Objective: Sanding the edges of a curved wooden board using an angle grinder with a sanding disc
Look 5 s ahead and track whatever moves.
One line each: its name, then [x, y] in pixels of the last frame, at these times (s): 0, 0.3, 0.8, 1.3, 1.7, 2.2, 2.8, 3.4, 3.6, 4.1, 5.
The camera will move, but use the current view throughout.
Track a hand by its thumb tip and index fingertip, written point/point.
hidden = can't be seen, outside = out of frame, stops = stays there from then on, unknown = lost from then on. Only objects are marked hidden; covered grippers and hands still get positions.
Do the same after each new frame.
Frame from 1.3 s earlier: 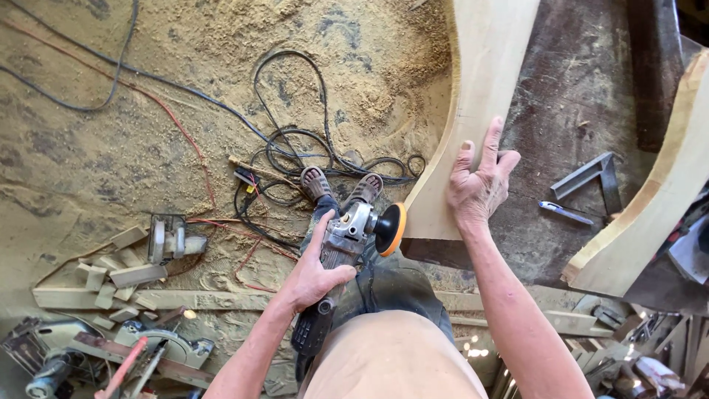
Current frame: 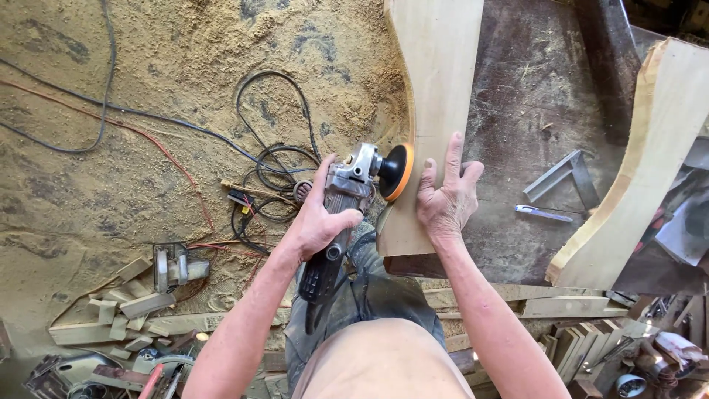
angle grinder with orange sanding disc: [342, 202] [335, 219] [326, 243] [316, 255] [346, 179] [328, 225] [322, 274] [327, 292] [331, 291] [329, 284] [345, 201]
left hand: [358, 214]/[331, 154] [349, 230]/[326, 169] [341, 257]/[324, 194] [329, 273]/[309, 210] [359, 195]/[331, 137] [344, 238]/[325, 177] [336, 283]/[312, 224] [338, 303]/[307, 248] [343, 300]/[313, 246] [342, 293]/[313, 237] [357, 215]/[330, 150]

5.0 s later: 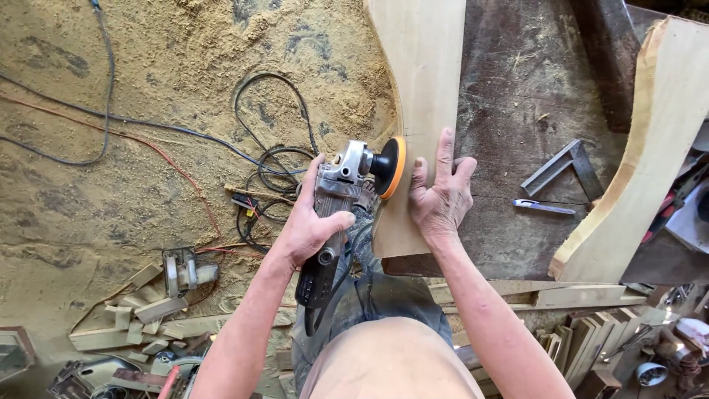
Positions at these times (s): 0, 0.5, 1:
angle grinder with orange sanding disc: [335, 204] [326, 227] [313, 263]
left hand: [347, 217]/[318, 153] [343, 242]/[320, 176] [330, 280]/[310, 212]

